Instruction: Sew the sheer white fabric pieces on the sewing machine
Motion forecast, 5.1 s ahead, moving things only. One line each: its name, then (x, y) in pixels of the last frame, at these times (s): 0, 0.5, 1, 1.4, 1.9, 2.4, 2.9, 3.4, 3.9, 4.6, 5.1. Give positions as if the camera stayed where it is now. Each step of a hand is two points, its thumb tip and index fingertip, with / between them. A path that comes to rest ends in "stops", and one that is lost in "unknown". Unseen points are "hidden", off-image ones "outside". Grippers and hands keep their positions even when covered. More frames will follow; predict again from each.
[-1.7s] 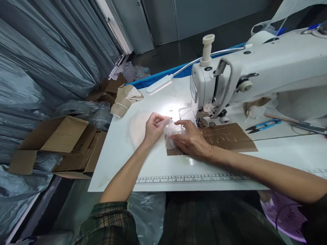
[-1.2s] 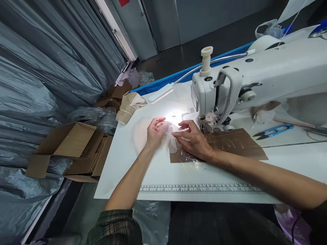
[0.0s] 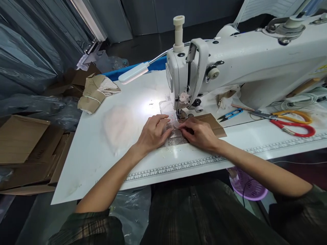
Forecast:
sheer white fabric piece: (173, 127) (176, 130) (176, 129) (171, 127) (175, 131) (177, 132) (177, 134) (172, 132) (174, 130) (177, 129) (176, 127)
left hand: (173, 132)/(173, 122) (174, 134)/(176, 135) (173, 131)/(180, 130) (174, 132)/(175, 131) (174, 134)/(175, 134) (175, 136)/(175, 137) (175, 136)/(175, 136) (172, 132)/(172, 128) (173, 132)/(175, 126) (175, 125)/(179, 120) (174, 126)/(179, 120)
right hand: (183, 130)/(180, 129) (186, 125)/(179, 124) (185, 129)/(176, 126) (184, 128)/(176, 124) (181, 130)/(174, 126) (183, 131)/(174, 127) (187, 134)/(176, 134) (187, 136)/(177, 135) (186, 136)/(178, 136) (185, 131)/(180, 130) (186, 131)/(179, 129)

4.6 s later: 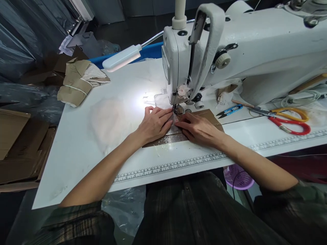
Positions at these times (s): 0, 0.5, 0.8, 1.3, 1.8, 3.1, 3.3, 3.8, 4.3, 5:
sheer white fabric piece: (173, 125) (173, 124) (172, 122) (173, 123) (172, 122) (175, 125) (175, 122) (174, 121) (173, 119) (167, 113)
left hand: (171, 122)/(175, 116) (170, 122)/(175, 116) (171, 121)/(175, 116) (172, 122)/(175, 115) (171, 122)/(174, 114) (173, 131)/(175, 131) (172, 131)/(176, 131) (172, 130)/(175, 126) (172, 128)/(175, 122) (175, 125)/(173, 115)
right hand: (182, 128)/(176, 127) (183, 128)/(175, 126) (182, 128)/(175, 126) (183, 126)/(175, 125) (183, 126)/(175, 125) (184, 127)/(176, 125) (183, 127)/(176, 124) (182, 125)/(175, 122) (182, 124)/(175, 121) (185, 114)/(185, 120)

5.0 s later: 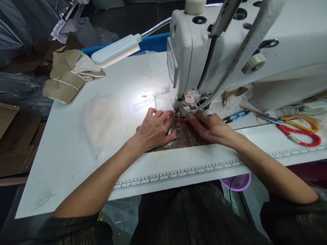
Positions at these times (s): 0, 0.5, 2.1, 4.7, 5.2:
sheer white fabric piece: (169, 116) (167, 114) (161, 120) hidden hidden
sheer white fabric piece: hidden hidden hidden (81, 140) (168, 145)
left hand: (176, 130)/(175, 118) (176, 130)/(174, 114) (149, 110)/(145, 107) (53, 127)/(70, 132) (154, 135)/(155, 125)
right hand: (188, 119)/(187, 124) (196, 121)/(192, 115) (236, 138)/(231, 127) unknown

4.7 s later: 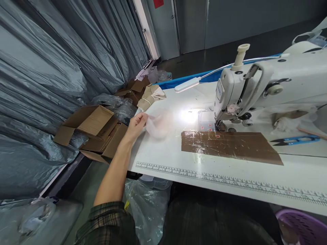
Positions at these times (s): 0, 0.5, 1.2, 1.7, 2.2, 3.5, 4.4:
sheer white fabric piece: (156, 127) (208, 146) (207, 145) (209, 144) (185, 128) (184, 113) (182, 115)
left hand: (151, 116)/(151, 121) (197, 135)/(198, 129) (191, 132)/(188, 132) (200, 138)/(196, 141) (187, 119)/(184, 115) (189, 105)/(185, 100) (187, 106)/(184, 100)

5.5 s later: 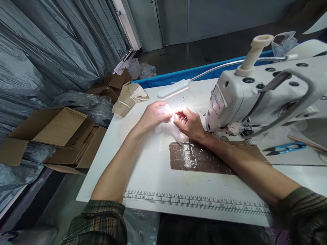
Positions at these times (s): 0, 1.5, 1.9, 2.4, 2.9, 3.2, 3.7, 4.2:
left hand: (173, 116)/(170, 106) (177, 116)/(173, 106) (177, 117)/(173, 107) (177, 117)/(173, 107) (179, 118)/(174, 109) (179, 119)/(175, 109) (178, 120)/(174, 109) (177, 120)/(173, 110)
right hand: (175, 119)/(178, 118) (175, 117)/(179, 120) (179, 113)/(179, 113) (177, 118)/(178, 118) (179, 117)/(181, 121) (178, 118)/(183, 119) stops

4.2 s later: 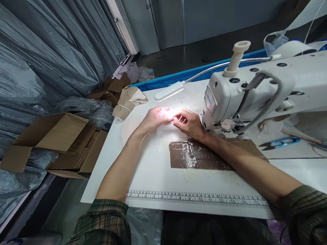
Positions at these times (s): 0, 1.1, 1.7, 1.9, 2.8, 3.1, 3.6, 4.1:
sheer white fabric piece: (170, 127) (171, 126) (170, 126) (171, 126) (170, 126) (170, 125) (169, 126) (186, 166)
left hand: (175, 120)/(170, 111) (177, 122)/(173, 111) (171, 117)/(168, 108) (171, 117)/(168, 107) (172, 118)/(169, 107) (173, 117)/(169, 108) (172, 120)/(167, 107) (187, 162)/(181, 139)
right hand: (175, 120)/(176, 122) (174, 120)/(178, 121) (175, 120)/(177, 121) (176, 120)/(177, 120) (176, 119)/(178, 118) (177, 119)/(178, 118) (175, 122)/(177, 119) (194, 168)/(192, 163)

